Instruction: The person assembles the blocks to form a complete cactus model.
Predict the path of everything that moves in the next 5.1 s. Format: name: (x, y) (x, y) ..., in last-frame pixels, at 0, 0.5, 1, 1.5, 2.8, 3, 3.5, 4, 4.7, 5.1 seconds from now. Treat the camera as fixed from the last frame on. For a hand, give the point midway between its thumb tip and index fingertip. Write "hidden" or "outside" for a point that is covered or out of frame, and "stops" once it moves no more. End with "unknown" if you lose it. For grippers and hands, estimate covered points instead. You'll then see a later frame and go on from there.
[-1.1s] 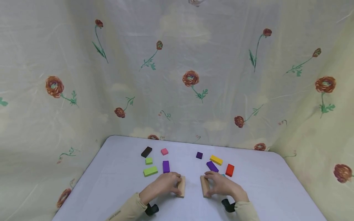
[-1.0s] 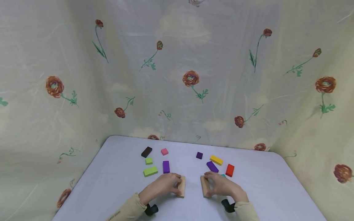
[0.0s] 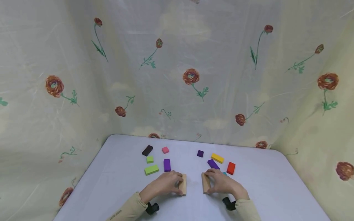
long natural wooden block: (183, 185) (185, 184) (186, 185) (189, 193) (192, 203) stops
long natural wooden block: (206, 183) (206, 182) (205, 179) (205, 179) (205, 179) (205, 178) (203, 176) (197, 173) (192, 176) (192, 177)
left hand: (187, 183) (188, 183) (189, 184) (192, 191) (195, 202) stops
right hand: (206, 179) (206, 178) (206, 175) (206, 175) (206, 175) (205, 175) (204, 173) (199, 170) (194, 172) (194, 173)

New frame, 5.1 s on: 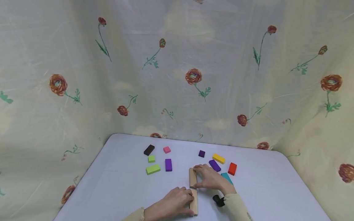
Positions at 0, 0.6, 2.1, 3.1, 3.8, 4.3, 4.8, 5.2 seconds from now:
left hand: (197, 202) (197, 202) (196, 192) stops
right hand: (195, 173) (194, 175) (201, 166) (208, 150) (205, 149) (205, 150) (205, 152) (202, 154)

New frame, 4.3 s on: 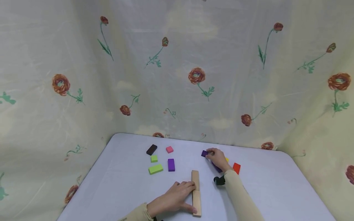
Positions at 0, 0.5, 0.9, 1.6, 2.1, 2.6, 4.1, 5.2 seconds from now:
small dark purple square block: (205, 153) (204, 155) (201, 158) (197, 162) (195, 166) stops
right hand: (208, 150) (208, 152) (205, 154) (200, 158) (198, 161) (198, 163) (213, 157) (220, 163)

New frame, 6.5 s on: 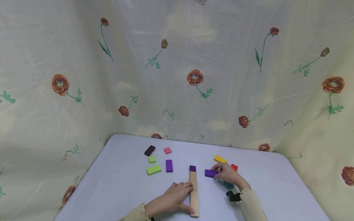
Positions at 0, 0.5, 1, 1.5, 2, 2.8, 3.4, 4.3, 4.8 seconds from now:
purple rectangular block: (211, 174) (207, 177) (204, 177) stops
teal rectangular block: (228, 185) (228, 185) (228, 185) (228, 185) (228, 185) (228, 185) (227, 181) (220, 174) (215, 171)
right hand: (214, 170) (209, 173) (206, 173) (205, 173) (206, 172) (225, 169) (229, 177) (221, 171) (216, 167)

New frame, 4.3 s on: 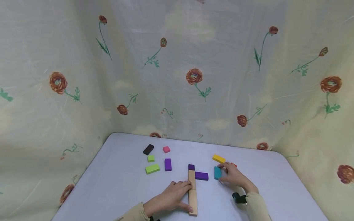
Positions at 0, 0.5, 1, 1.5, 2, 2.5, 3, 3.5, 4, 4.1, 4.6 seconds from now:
teal rectangular block: (218, 173) (213, 169) (210, 167) (207, 166) stops
right hand: (219, 169) (215, 166) (211, 163) (209, 163) (209, 163) (209, 164) (210, 162) (218, 156) (222, 156) stops

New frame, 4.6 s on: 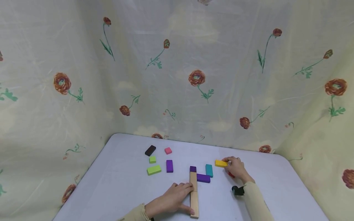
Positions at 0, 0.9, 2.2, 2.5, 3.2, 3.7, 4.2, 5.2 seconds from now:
yellow rectangular block: (221, 163) (221, 165) (220, 162) (220, 161) (214, 158) (211, 158) stops
right hand: (224, 161) (224, 160) (222, 159) (221, 158) (216, 155) (213, 154) stops

